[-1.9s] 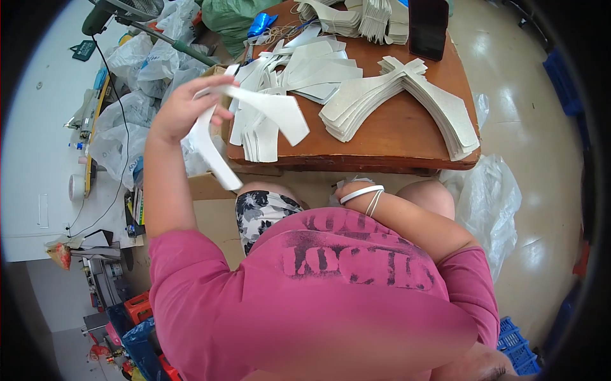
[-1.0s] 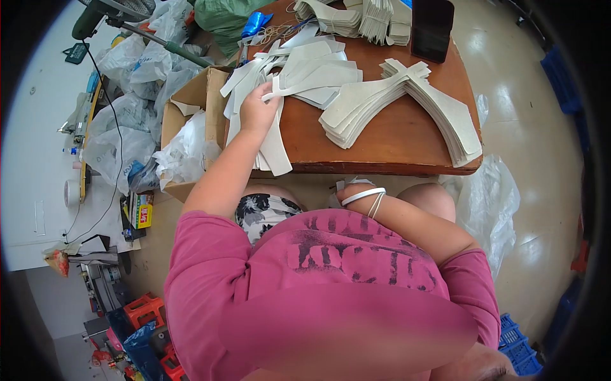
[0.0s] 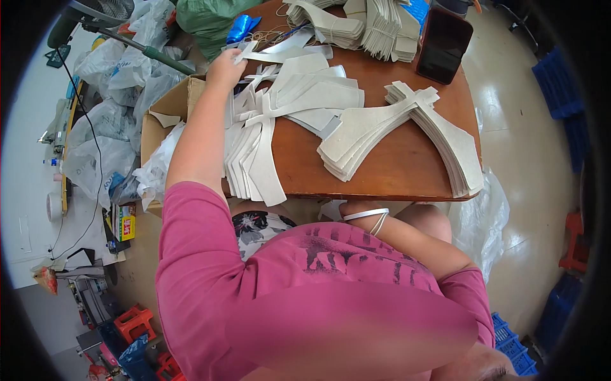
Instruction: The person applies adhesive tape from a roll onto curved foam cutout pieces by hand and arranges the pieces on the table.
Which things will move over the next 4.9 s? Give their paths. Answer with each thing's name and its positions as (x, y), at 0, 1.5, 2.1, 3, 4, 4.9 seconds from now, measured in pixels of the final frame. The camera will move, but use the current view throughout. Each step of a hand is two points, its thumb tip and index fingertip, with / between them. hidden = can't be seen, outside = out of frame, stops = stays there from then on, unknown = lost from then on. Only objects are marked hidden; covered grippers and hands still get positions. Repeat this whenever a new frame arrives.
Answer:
white tape roll: (367, 213) (360, 220) (367, 222) (302, 332) (391, 248) (382, 229)
small bunch of curved foam cutouts: (254, 55) (213, 147) (115, 225) (209, 297) (209, 247) (216, 154)
bunch of white backing paper: (332, 210) (336, 227) (337, 239) (276, 341) (358, 258) (355, 246)
left hand: (244, 61)/(238, 53) (187, 151)/(205, 117) (85, 211)/(70, 192) (148, 265)/(198, 281) (197, 232)/(211, 219) (187, 139)/(208, 123)
right hand: (344, 219)/(346, 214) (341, 238)/(338, 231) (336, 238)/(344, 228) (257, 331)/(270, 327) (358, 253)/(367, 246) (348, 237)/(358, 232)

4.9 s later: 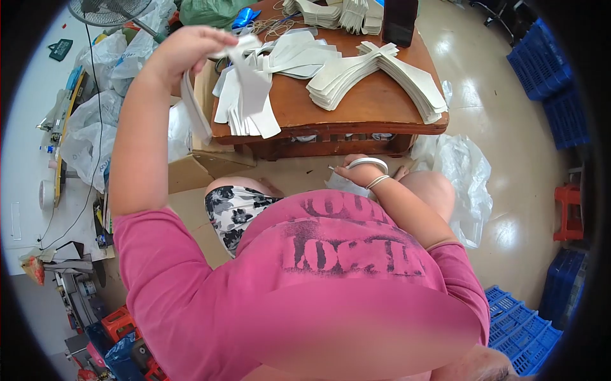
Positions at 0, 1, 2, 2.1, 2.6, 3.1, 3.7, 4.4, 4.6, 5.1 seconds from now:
white tape roll: (368, 164) (368, 162) (360, 161) (360, 161) (355, 157) (359, 154) (361, 156) (351, 158) stops
blue-handled scissors: (230, 53) (230, 53) (230, 53) (230, 53) (228, 51) (222, 28) (260, 20) stops
small bunch of curved foam cutouts: (234, 67) (267, 65) stops
bunch of white backing paper: (344, 183) (341, 179) (328, 169) (327, 168) (326, 155) (326, 155) (325, 156) (323, 158) (323, 160) (323, 165)
left hand: (220, 46)/(234, 42) (275, 84)/(268, 67) (266, 65)/(252, 61) (243, 56)/(238, 59) (220, 59)/(214, 57) (207, 28)/(204, 23) (244, 18)/(240, 17) (261, 85)/(250, 72) (267, 87)/(253, 70) (262, 81)/(247, 69)
right hand: (336, 171)/(346, 171) (335, 168)/(345, 170) (329, 168)/(340, 171) (328, 168)/(338, 171) (330, 163)/(334, 161) (332, 156)/(336, 160) (333, 157)/(339, 161) (325, 163)/(330, 163) (322, 166)/(325, 165) (322, 168)/(329, 168)

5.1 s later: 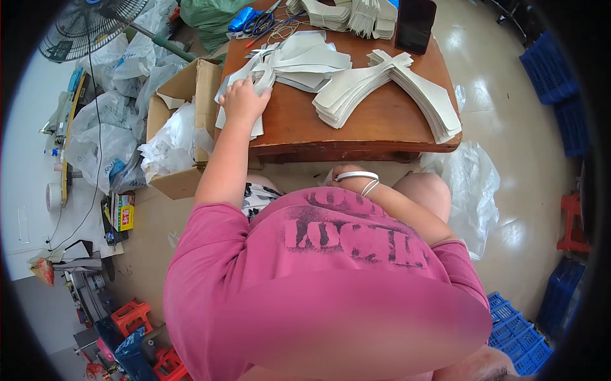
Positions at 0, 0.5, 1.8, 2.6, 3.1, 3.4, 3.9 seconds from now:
white tape roll: (357, 175) (360, 181) (387, 223) (365, 295) (362, 302) stops
curved white foam cutout: hidden (271, 67) (220, 106) (324, 255) (326, 262) (330, 264) (324, 266)
bunch of white backing paper: (329, 179) (331, 187) (347, 215) (322, 278) (324, 281) (332, 275) (332, 266)
left hand: (265, 91)/(249, 78) (269, 81)/(264, 80) (213, 107)/(214, 107) (318, 252)/(322, 244) (319, 255)/(326, 255) (320, 263)/(330, 268) (313, 261)/(321, 261)
right hand: (329, 184)/(336, 181) (339, 181)/(337, 181) (360, 208)/(359, 208) (337, 262)/(330, 270) (341, 266)/(329, 274) (348, 262)/(333, 273) (333, 255)/(342, 260)

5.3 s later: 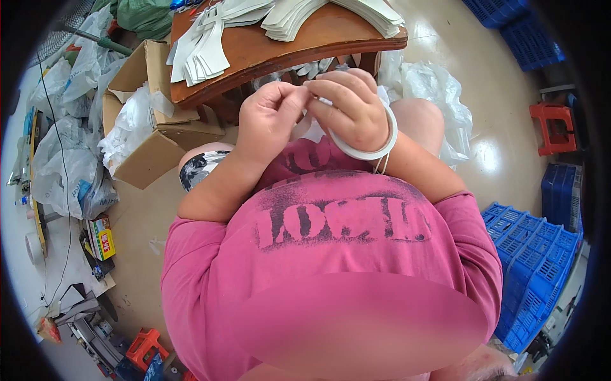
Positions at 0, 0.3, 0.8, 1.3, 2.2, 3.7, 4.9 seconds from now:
white tape roll: (365, 138) (366, 135) (377, 127) (373, 98) (387, 70) (400, 62) (422, 33)
curved white foam cutout: (307, 95) (283, 88) (249, 68) (150, 32) (336, 13) outside outside
bunch of white backing paper: (315, 129) (296, 128) (292, 121) (345, 115) (350, 91) (352, 86) (383, 61)
left hand: (302, 92)/(306, 95) (266, 64)/(278, 73) (237, 61)/(242, 61) (143, 39)/(155, 26) (325, 20)/(337, 17) (294, 13)/(303, 6) outside
right hand: (326, 115)/(316, 96) (320, 123)/(320, 116) (331, 137)/(330, 128) (344, 109)/(351, 103) (345, 63)/(363, 61) (365, 46)/(378, 51) (395, 10)/(405, 15)

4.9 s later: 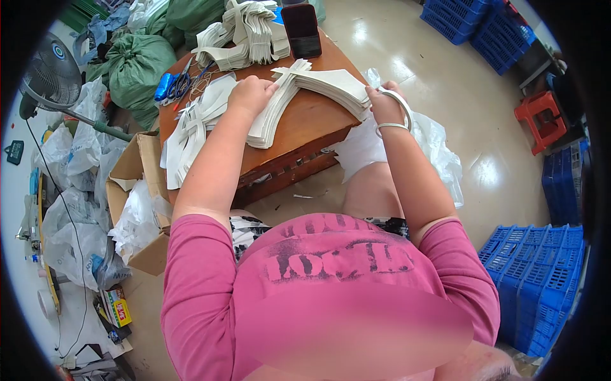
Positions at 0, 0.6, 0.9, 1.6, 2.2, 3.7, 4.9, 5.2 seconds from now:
white tape roll: (396, 105) (388, 109) (388, 112) (332, 191) (322, 215) (305, 233) (318, 246) (310, 236)
curved white foam cutout: hidden hidden hidden (194, 120) (174, 168) (247, 210) (256, 238) (258, 235)
bunch of white backing paper: (361, 148) (358, 151) (355, 152) (281, 204) (261, 226) (262, 247) (266, 259) (265, 257)
left hand: (277, 87)/(271, 86) (285, 96)/(276, 89) (288, 93)/(277, 83) (201, 130)/(186, 126) (159, 174)/(164, 151) (248, 209)/(250, 199) (262, 241)/(264, 232) (261, 235)/(260, 229)
right hand: (366, 87)/(377, 88) (357, 96)/(370, 95) (356, 100)/(371, 99) (292, 193)/(303, 187) (283, 215)/(281, 212) (266, 228)/(265, 228) (274, 233)/(260, 221) (270, 237)/(272, 235)

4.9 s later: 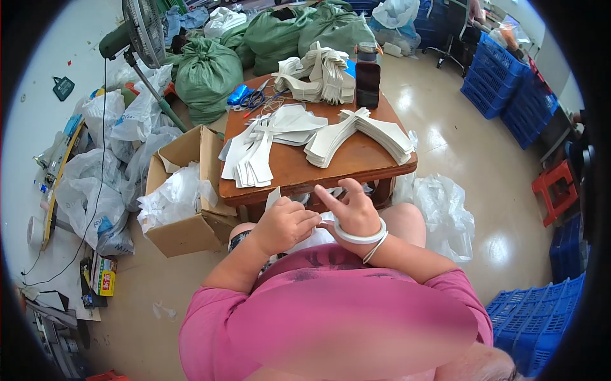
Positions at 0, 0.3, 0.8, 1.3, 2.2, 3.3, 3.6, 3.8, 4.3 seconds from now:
white tape roll: (361, 234) (355, 227) (364, 222) (361, 229) stops
curved white foam cutout: (310, 221) (314, 218) (321, 214) (323, 214) (325, 209) (325, 202) (322, 203) (323, 201) (309, 201)
bunch of white backing paper: (315, 238) (313, 238) (325, 235) (328, 234) (325, 232) (321, 231) (322, 230) (325, 228) (315, 228)
left hand: (312, 228)/(317, 219) (314, 221)/(318, 212) (319, 219)/(324, 212) (321, 215)/(323, 213) (321, 212)/(322, 206) (321, 204)/(324, 202) (316, 194)/(321, 198) (317, 192)/(325, 196) (302, 183)/(309, 192)
right hand: (327, 220)/(323, 202) (322, 223)/(326, 219) (331, 218)/(334, 212) (331, 220)/(332, 214) (333, 217)/(334, 211) (332, 214)/(330, 205) (334, 217)/(333, 208) (333, 213)/(333, 204) (331, 231)/(333, 225)

